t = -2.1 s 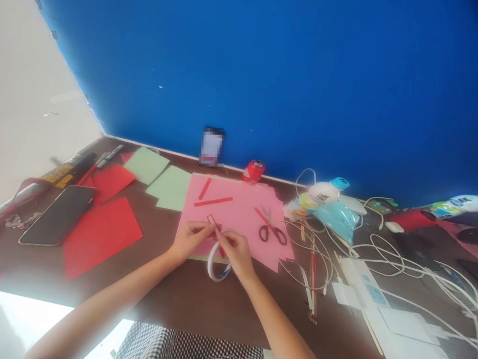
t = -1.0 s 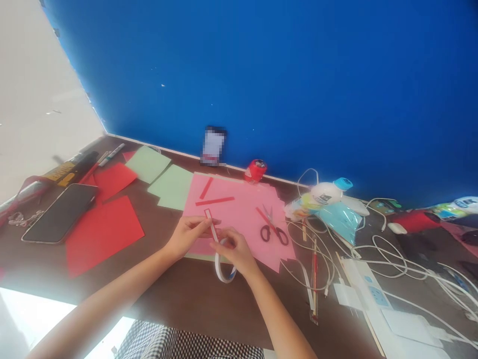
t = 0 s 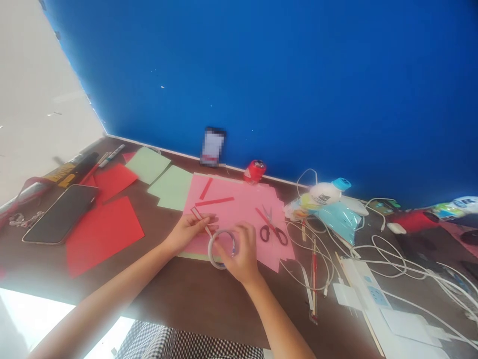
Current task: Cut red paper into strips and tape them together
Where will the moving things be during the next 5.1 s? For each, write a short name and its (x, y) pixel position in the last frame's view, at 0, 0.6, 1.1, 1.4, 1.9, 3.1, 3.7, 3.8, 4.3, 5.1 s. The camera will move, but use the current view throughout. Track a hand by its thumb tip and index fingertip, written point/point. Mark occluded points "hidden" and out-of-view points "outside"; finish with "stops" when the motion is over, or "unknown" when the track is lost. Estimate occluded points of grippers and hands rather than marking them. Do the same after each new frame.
white tape roll: (223, 249) (225, 234) (229, 235) (230, 234) (229, 234) (234, 233) stops
red paper strip: (205, 224) (197, 214) (198, 212) (199, 213) (192, 211) (200, 221) (194, 224) (194, 228) (193, 231) (194, 234)
left hand: (210, 219)/(216, 215) (199, 206)/(205, 203) (198, 205)/(207, 202) (211, 217)/(217, 217) (205, 212)/(212, 211) (210, 221)/(202, 230) (210, 233)/(218, 223) (214, 236)/(224, 232) (213, 237)/(222, 236) (215, 236)/(217, 241)
right hand: (217, 244)/(226, 230) (222, 243)/(210, 234) (229, 241)/(215, 229) (229, 241)/(215, 229) (229, 240)/(219, 227) (229, 234)/(224, 229) (230, 234)/(224, 233) (229, 235)/(224, 233) (227, 236)/(221, 233) (227, 237)/(221, 236)

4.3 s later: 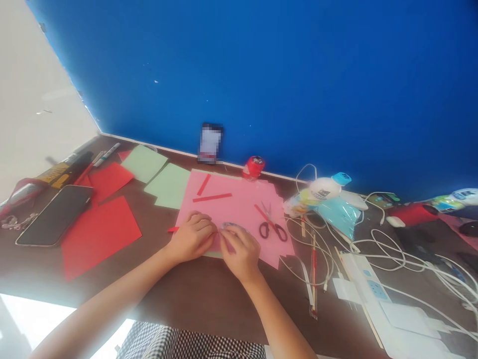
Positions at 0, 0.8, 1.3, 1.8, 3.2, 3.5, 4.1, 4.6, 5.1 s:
white tape roll: (234, 233) (234, 232) (238, 233) (244, 235) (232, 223) (231, 223) (232, 224) (233, 225) (227, 221)
red paper strip: (191, 229) (191, 233) (196, 214) hidden (158, 212) stops
red paper strip: (212, 197) (212, 197) (212, 197) (212, 197) (209, 207) (209, 207) (209, 207) (210, 207) (203, 207)
left hand: (211, 235)/(221, 234) (214, 234)/(216, 239) (200, 209)/(205, 212) (173, 191)/(169, 180) (215, 229)/(215, 223) (214, 230)/(216, 226) (211, 231)/(218, 226) (211, 232)/(217, 223) (208, 226)/(211, 220)
right hand: (225, 234)/(219, 231) (226, 235)/(219, 234) (235, 235)/(231, 232) (238, 230)/(234, 224) (222, 231)/(216, 230) (221, 230)/(214, 229) (222, 231)/(214, 228) (222, 231)/(213, 227) (221, 231)/(218, 218)

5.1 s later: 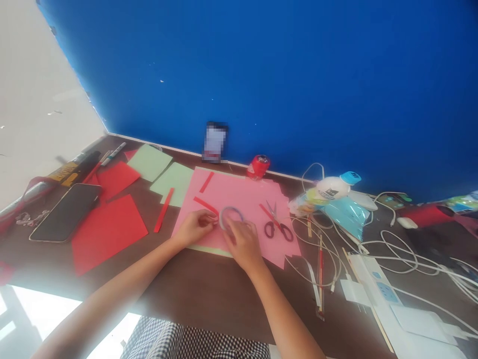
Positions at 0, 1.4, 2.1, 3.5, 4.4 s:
red paper strip: (208, 205) (214, 209) hidden (214, 214) (217, 214)
left hand: (213, 225)/(216, 219) (210, 211)/(210, 217) unknown
right hand: (226, 230)/(223, 217) (231, 233)/(224, 228) (235, 230)/(225, 222) (234, 228)/(222, 221) (234, 228)/(222, 219)

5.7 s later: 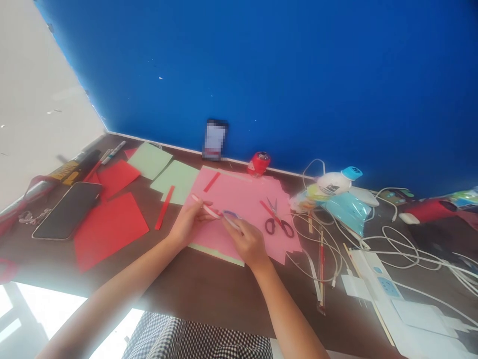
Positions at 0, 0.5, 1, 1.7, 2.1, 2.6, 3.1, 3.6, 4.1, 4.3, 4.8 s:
white tape roll: (235, 220) (233, 221) (231, 221) (236, 222) (235, 223) (233, 222) (239, 219) (239, 223) (238, 223) (238, 223) (255, 231)
red paper strip: (208, 207) (205, 210) (199, 206) (199, 205) (200, 208) (201, 209) (202, 208) (206, 212) (200, 222) (199, 222) (191, 220)
left hand: (203, 199)/(213, 203) (215, 208)/(220, 206) (204, 198)/(212, 197) (200, 196)/(208, 194) (220, 215)/(221, 207) (218, 213)/(219, 207) (219, 215)/(223, 216) (218, 223)/(227, 218) (218, 226)/(222, 228) (218, 226)/(221, 229) (206, 207)/(210, 212)
right hand: (233, 226)/(222, 217) (232, 227)/(221, 219) (235, 228)/(226, 216) (235, 226)/(223, 216) (233, 227)/(224, 218) (225, 234)/(222, 233) (234, 222)/(229, 215) (229, 227)/(224, 222) (230, 226)/(224, 223) (230, 226)/(223, 224) (247, 228)/(242, 223)

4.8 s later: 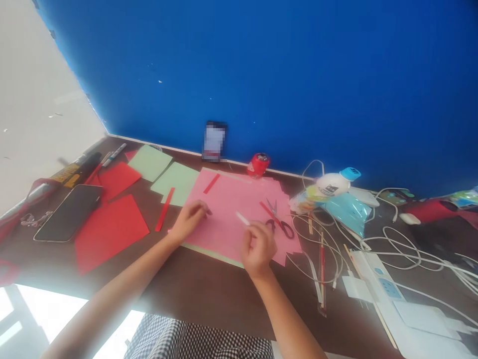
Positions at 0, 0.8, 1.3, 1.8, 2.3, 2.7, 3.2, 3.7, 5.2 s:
white tape roll: (254, 232) (253, 226) (252, 226) (252, 226) (252, 225) (252, 225) (252, 228) (247, 224) (240, 219)
red paper strip: (190, 221) (186, 221) (186, 221) (186, 221) (186, 221) (186, 221) (173, 215) (175, 210) (175, 210)
short red paper strip: (211, 183) (211, 183) (211, 183) (211, 183) (211, 183) (211, 183) (211, 183) (213, 184) (224, 210)
pink and green paper sheets: (218, 214) (218, 214) (218, 214) (218, 214) (218, 214) (218, 214) (207, 215) stops
left hand: (206, 208)/(209, 213) (176, 186)/(166, 182) (178, 188)/(166, 188) (178, 187)/(169, 189) (181, 189)/(172, 187) (174, 187)/(177, 183) (178, 194)/(179, 183) (203, 188)/(200, 190) (215, 218)/(221, 213)
right hand: (246, 229)/(241, 224) (247, 224)/(241, 218) (246, 224)/(241, 219) (246, 224)/(241, 219) (246, 224)/(240, 219) (245, 224)/(240, 219) (245, 225)/(239, 220) (241, 226)/(234, 222) (229, 226)/(220, 226)

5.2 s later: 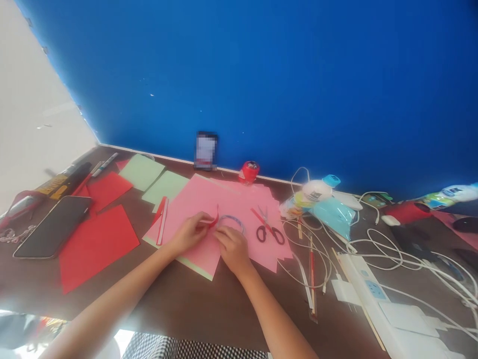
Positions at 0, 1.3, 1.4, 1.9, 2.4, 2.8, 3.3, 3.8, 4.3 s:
short red paper strip: (214, 218) (221, 215) (220, 216) (209, 221) (213, 214) (210, 214) (207, 216) stops
left hand: (207, 227)/(213, 221) (211, 231)/(214, 220) (212, 232)/(215, 222) (206, 224)/(209, 219) (207, 217)/(208, 209) (208, 215)/(213, 213) (201, 210)/(208, 212) (194, 205)/(201, 208) (192, 203)/(197, 205)
right hand: (221, 234)/(211, 234) (219, 231)/(222, 220) (220, 231)/(222, 220) (222, 230)/(223, 215) (223, 232)/(217, 220) (222, 234)/(214, 224) stops

